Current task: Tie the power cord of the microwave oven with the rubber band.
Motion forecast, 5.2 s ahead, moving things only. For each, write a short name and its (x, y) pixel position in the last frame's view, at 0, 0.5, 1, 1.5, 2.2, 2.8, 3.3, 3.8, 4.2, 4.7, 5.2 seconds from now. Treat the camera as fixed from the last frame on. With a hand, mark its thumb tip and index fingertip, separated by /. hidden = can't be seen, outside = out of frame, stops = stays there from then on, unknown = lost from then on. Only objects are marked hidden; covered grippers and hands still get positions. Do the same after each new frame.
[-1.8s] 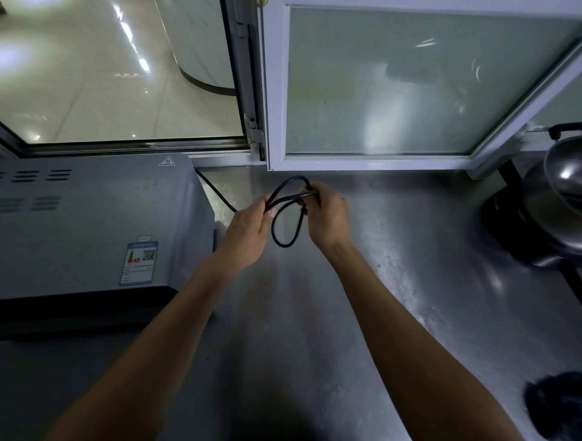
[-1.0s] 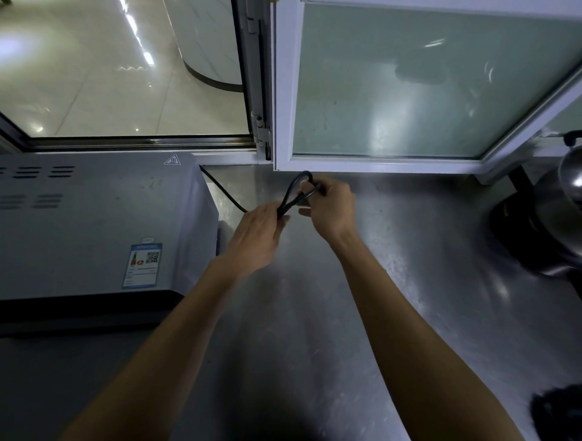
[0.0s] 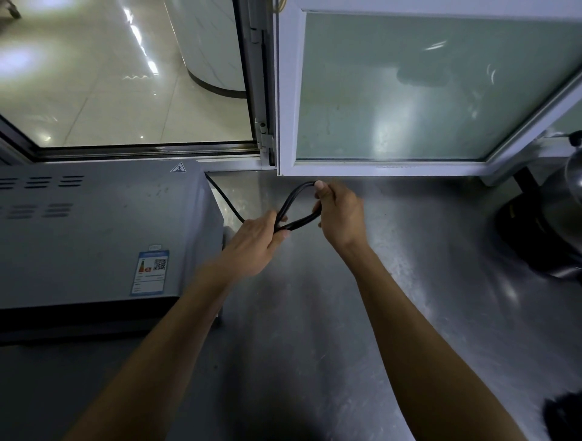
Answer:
black power cord: (291, 212) (288, 209) (269, 167) (244, 105) (247, 81) (251, 128) (283, 183) (287, 194) (286, 200) (294, 210) (296, 208)
yellow rubber band: (279, 6) (279, 6) (279, 6) (279, 6) (291, 50) (301, 87) (335, 198) (327, 193) (321, 189) (307, 190) (295, 209)
left hand: (288, 228)/(284, 220) (280, 224)/(271, 233) (268, 188)/(266, 202) (249, 125)/(252, 147) (251, 111)/(254, 128) (254, 150)/(253, 171) (278, 201)/(268, 216) (282, 210)/(270, 224) (279, 215)/(271, 226) (283, 221)/(276, 228) (286, 219)/(290, 222)
right hand: (322, 180)/(317, 200) (310, 178)/(307, 195) (300, 159)/(297, 154) (281, 51)/(288, 41) outside (304, 67)/(302, 74) (339, 181)/(337, 184) (347, 190)/(342, 187) (324, 197)/(328, 173) (304, 203)/(312, 175) (295, 205)/(305, 196)

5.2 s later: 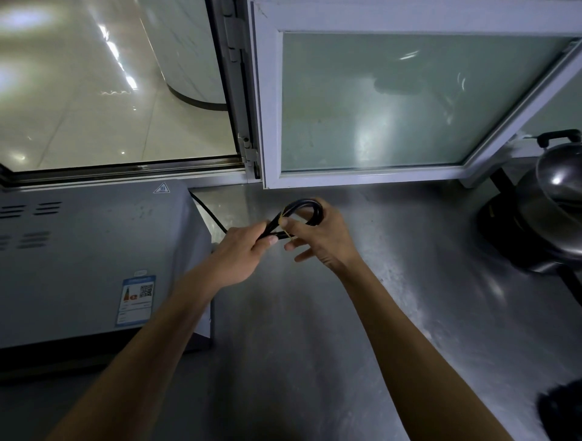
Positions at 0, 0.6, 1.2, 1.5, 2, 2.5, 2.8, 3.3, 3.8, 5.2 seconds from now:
black power cord: (284, 224) (269, 204) (269, 207) (274, 207) (269, 201) (275, 209) (281, 218) (282, 234) (287, 265) (277, 262)
yellow rubber band: (283, 224) (270, 226) (266, 227) (275, 231) (273, 233) (270, 226) (276, 233) (284, 241) (280, 264) hidden
left hand: (275, 235)/(278, 237) (261, 221)/(256, 235) (265, 222)/(265, 234) (269, 222)/(273, 232) (266, 219)/(271, 230) (269, 228)/(267, 240) (273, 234)/(273, 244) (275, 245)/(274, 252) (276, 263)/(275, 267) (263, 263)/(267, 257)
right hand: (282, 221)/(292, 211) (291, 243)/(286, 245) (289, 248)/(272, 250) (276, 244)/(267, 223) (312, 220)/(284, 224) (308, 223)/(299, 222) (311, 213)/(296, 218) (308, 205)/(295, 219) (289, 240)/(290, 250) (303, 265)/(302, 258)

